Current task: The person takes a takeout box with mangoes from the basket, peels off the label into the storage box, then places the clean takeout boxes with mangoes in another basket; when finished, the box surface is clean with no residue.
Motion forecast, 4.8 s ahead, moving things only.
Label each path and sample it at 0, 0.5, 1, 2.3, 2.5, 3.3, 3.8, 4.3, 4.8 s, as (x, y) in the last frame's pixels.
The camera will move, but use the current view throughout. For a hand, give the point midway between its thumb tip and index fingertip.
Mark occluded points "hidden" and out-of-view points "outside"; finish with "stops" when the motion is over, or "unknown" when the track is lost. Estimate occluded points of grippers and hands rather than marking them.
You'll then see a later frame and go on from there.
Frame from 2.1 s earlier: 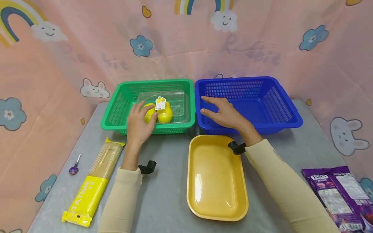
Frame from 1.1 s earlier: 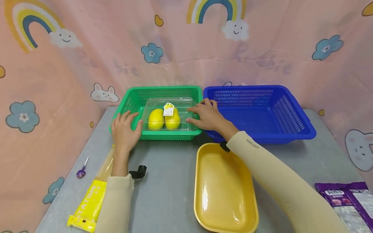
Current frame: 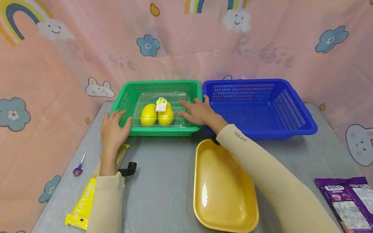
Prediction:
clear plastic takeout box with two mangoes: (162, 110) (160, 108) (162, 106) (160, 111) (156, 128) (159, 165) (157, 164) stops
white and yellow sticker label: (161, 105) (158, 104) (159, 103) (155, 106) (153, 123) (157, 160) (156, 158) stops
right hand: (184, 106) (183, 102) (183, 101) (191, 111) (190, 128) (190, 166) (187, 164) stops

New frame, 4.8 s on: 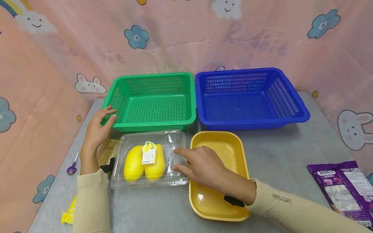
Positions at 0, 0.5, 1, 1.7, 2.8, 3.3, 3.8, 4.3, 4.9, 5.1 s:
white and yellow sticker label: (149, 153) (149, 153) (149, 153) (149, 153) (149, 155) (163, 148) (213, 154) (206, 165) stops
left hand: (123, 113) (122, 114) (117, 118) (144, 145) stops
right hand: (179, 160) (181, 156) (182, 149) (163, 145) (154, 147) (164, 138) (215, 147) (212, 160) (209, 160) (208, 155)

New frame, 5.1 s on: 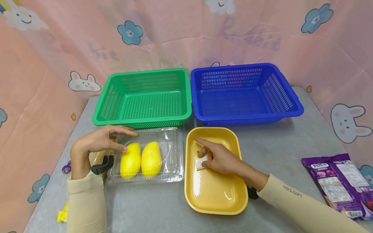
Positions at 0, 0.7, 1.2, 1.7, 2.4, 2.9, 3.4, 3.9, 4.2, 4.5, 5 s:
clear plastic takeout box with two mangoes: (146, 155) (146, 156) (146, 156) (146, 156) (147, 157) (148, 158) (145, 162) (136, 151) (144, 137) (167, 112) (213, 84)
left hand: (139, 143) (138, 143) (135, 142) (133, 142) (134, 139) (136, 139) (132, 142) (116, 136) (118, 124) (141, 101) (183, 76)
right hand: (203, 151) (199, 153) (216, 132) (264, 103) (286, 103) (290, 103) stops

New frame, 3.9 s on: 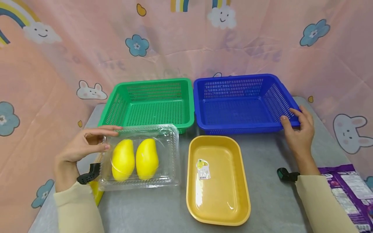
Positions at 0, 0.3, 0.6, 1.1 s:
clear plastic takeout box with two mangoes: (140, 157) (147, 143) (171, 119) (214, 93)
left hand: (121, 142) (124, 130) (145, 108) (186, 85)

